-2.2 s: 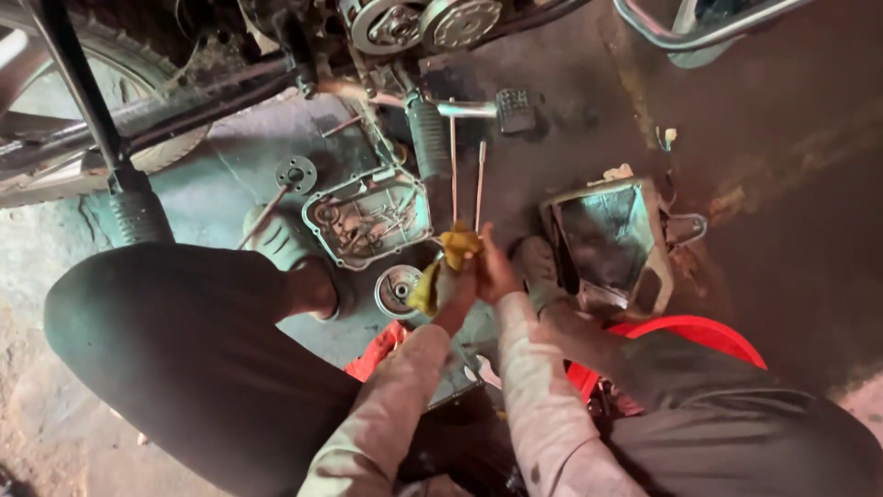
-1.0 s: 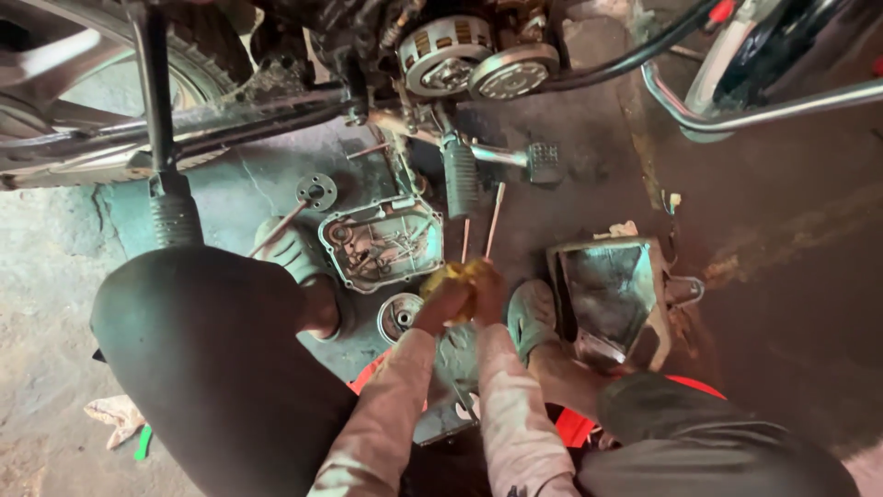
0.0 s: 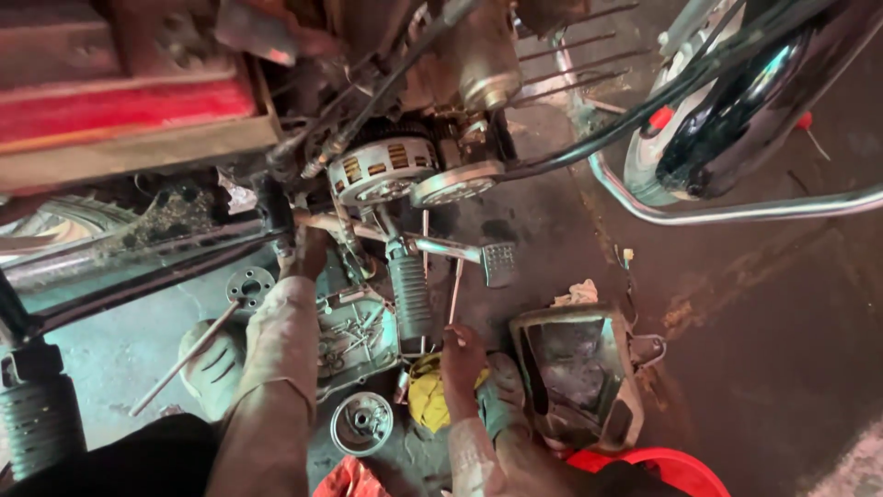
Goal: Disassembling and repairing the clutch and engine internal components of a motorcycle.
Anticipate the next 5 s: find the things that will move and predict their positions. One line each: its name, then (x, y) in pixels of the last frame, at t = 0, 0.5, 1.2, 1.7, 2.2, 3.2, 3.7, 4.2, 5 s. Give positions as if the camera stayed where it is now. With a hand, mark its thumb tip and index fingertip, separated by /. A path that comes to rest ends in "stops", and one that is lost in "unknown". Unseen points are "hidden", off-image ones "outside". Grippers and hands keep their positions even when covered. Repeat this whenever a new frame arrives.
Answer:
thin metal rod with flat head: (292, 239) (274, 248) (497, 244) (519, 227) (526, 193) (504, 224) (501, 224) (545, 227) (467, 325)
left hand: (320, 238)/(324, 215) (288, 250)/(287, 254) (443, 243)/(438, 220) (445, 189)/(457, 149) (469, 157)/(471, 134) (433, 198)/(468, 158) (433, 195)/(460, 161) (440, 175)/(478, 139) outside
right hand: (450, 332)/(449, 328) (451, 319)/(447, 343) (496, 259)/(493, 250) (515, 235)/(520, 223) (535, 212)/(533, 192) (507, 238)/(506, 223) (512, 246)/(501, 222) (543, 248)/(552, 238) (464, 329)/(466, 332)

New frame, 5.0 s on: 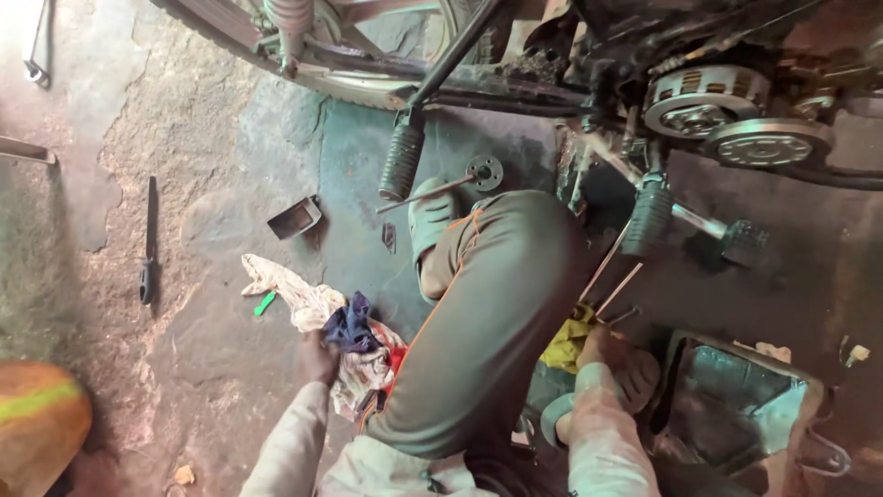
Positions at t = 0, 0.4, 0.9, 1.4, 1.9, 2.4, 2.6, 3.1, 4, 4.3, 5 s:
small green plastic tool: (265, 302) (278, 298) (268, 324) (643, 208) (848, 211) (861, 180) (865, 183) (877, 177) (830, 182) (859, 158) (840, 137)
left hand: (333, 335)/(328, 328) (298, 318)/(273, 305) (305, 326)/(291, 328) (664, 242)/(704, 207) (720, 178)/(804, 96) (732, 165)/(728, 162) (751, 152)/(787, 127) (728, 153)/(742, 146) (740, 135)/(764, 121) (735, 142)/(768, 122) (733, 150)/(752, 131)
right hand: (614, 321)/(613, 326) (618, 323)/(622, 329) (611, 332)/(620, 336) (684, 234)/(644, 223) (825, 218)/(833, 200) (852, 207)/(861, 196) (850, 210)/(863, 206) (875, 187)/outside (838, 203)/(838, 157) (862, 188)/(856, 150) (867, 159)/(862, 146)

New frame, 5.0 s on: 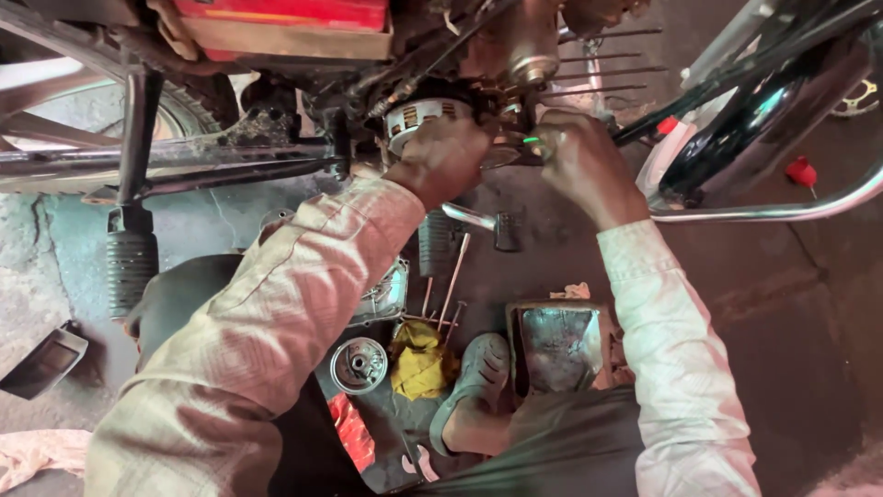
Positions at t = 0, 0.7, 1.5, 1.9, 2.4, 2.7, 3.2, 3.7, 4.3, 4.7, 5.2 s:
small green plastic tool: (531, 141) (528, 141) (527, 155) (523, 154) (519, 157) (524, 156) (519, 155) (516, 153) (502, 158) (519, 158) (508, 160)
left hand: (476, 162)/(483, 145) (477, 157)/(489, 133) (473, 155)/(484, 136) (466, 155)/(485, 134) (470, 160)/(488, 128) (473, 166)/(480, 151) (487, 146)/(492, 136) (485, 149)/(493, 136) (469, 157)/(485, 141) (483, 143)/(492, 129) (464, 139)/(478, 125)
right hand: (552, 152)/(546, 144) (548, 149)/(538, 140) (536, 173)/(533, 159) (540, 179)/(535, 158) (541, 172)/(536, 167) (541, 175)/(530, 163) (531, 163)/(530, 160) (535, 159)/(527, 153) (525, 169)/(519, 161) (532, 170)/(536, 170) (529, 171)/(531, 170)

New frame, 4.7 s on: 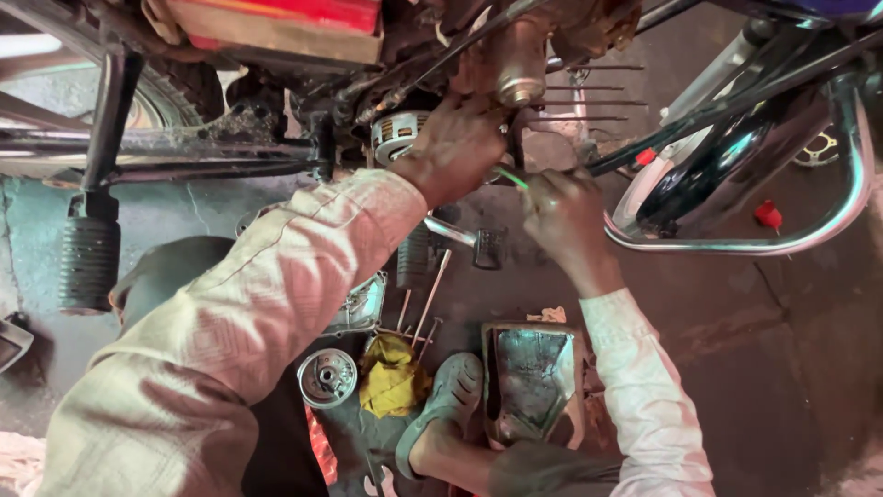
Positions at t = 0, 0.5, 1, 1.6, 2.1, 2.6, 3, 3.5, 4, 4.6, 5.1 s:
small green plastic tool: (513, 178) (509, 180) (503, 180) (495, 181) (491, 177) (479, 176) (485, 175) (490, 170) (468, 186) (384, 351) (411, 383)
left hand: (479, 161)/(488, 148) (460, 156)/(475, 144) (459, 160)/(476, 145) (455, 180)/(482, 150) (460, 168)/(486, 147) (475, 193)/(473, 157) (456, 173)/(476, 157) (452, 174)/(491, 158) (457, 173)/(484, 159) (474, 153)/(497, 132) (484, 153)/(502, 131)
right hand: (525, 191)/(529, 191) (522, 192)/(524, 190) (525, 186)/(526, 185) (523, 187)/(522, 184) (521, 186)/(523, 194) (512, 186)/(511, 185) (522, 181)/(517, 184) (524, 180)/(523, 177) (502, 195)/(493, 186) (393, 376)/(414, 366) (368, 328)/(380, 322)

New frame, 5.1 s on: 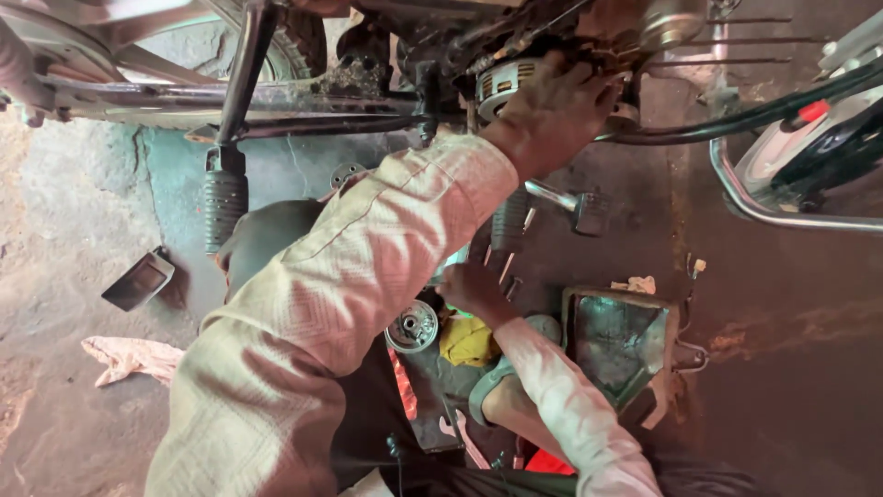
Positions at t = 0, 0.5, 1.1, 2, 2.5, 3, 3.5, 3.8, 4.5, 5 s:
yellow rag: (468, 341) (468, 341) (490, 371) (454, 395) (476, 414) stops
small green plastic tool: (486, 350) (509, 384) (509, 384) (509, 384) (509, 384) (509, 384) (509, 384) (509, 384) (509, 384) hidden
round metal rotor cover plate: (608, 124) (495, 217) (420, 279) stops
cylindrical steel socket: hidden hidden (457, 306) (469, 324) (620, 268) (581, 147) (570, 146) (575, 144) (568, 156) (564, 149)
left hand: (588, 114)/(611, 89) (574, 232)/(601, 205) (490, 320)/(485, 319) (475, 363)/(469, 341) (545, 168)/(572, 120) (522, 158)/(576, 126) (526, 158)/(588, 125) (523, 158)/(593, 124) (528, 178)/(582, 135) (561, 151)/(552, 162)
right hand: (440, 291)/(451, 286) (488, 341)/(495, 340) (531, 315)/(531, 312) (458, 312)/(467, 313) (619, 247)/(614, 242) (555, 148)/(567, 155) (548, 150)/(562, 140) (555, 142)/(563, 141) (570, 164)/(581, 149) (559, 162)/(570, 159)

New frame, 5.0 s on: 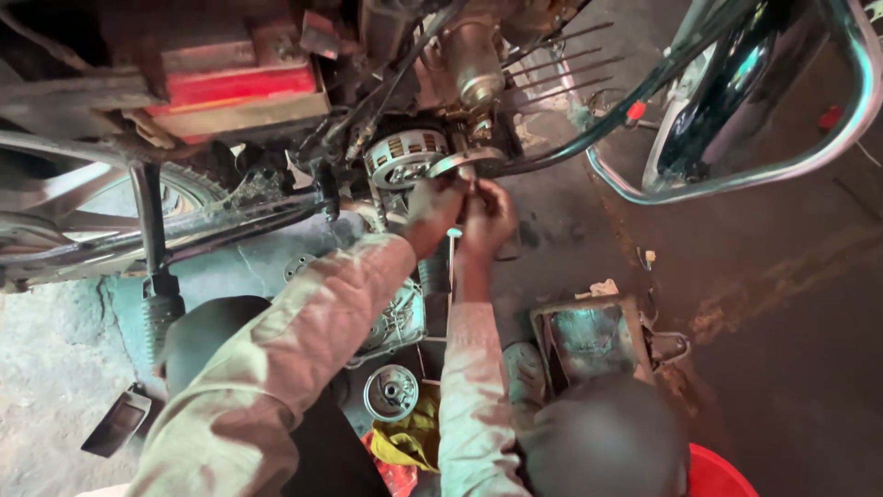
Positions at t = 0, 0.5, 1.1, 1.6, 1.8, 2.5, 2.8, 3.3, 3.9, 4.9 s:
left hand: (462, 179)/(462, 190) (475, 177)/(465, 199) (476, 183)/(464, 201) (481, 174)/(471, 186) (479, 172)/(472, 182) (478, 173)/(471, 188) (484, 175)/(466, 188) (481, 174)/(464, 189) (483, 175)/(474, 193) (485, 181)/(465, 204)
right hand: (469, 188)/(478, 183) (474, 190)/(480, 183) (476, 206)/(471, 201) (476, 189)/(480, 180) (486, 199)/(492, 183) (495, 199)/(479, 197) (481, 206)/(489, 189) (480, 205)/(489, 190) (490, 207)/(495, 192) (478, 213)/(484, 199)

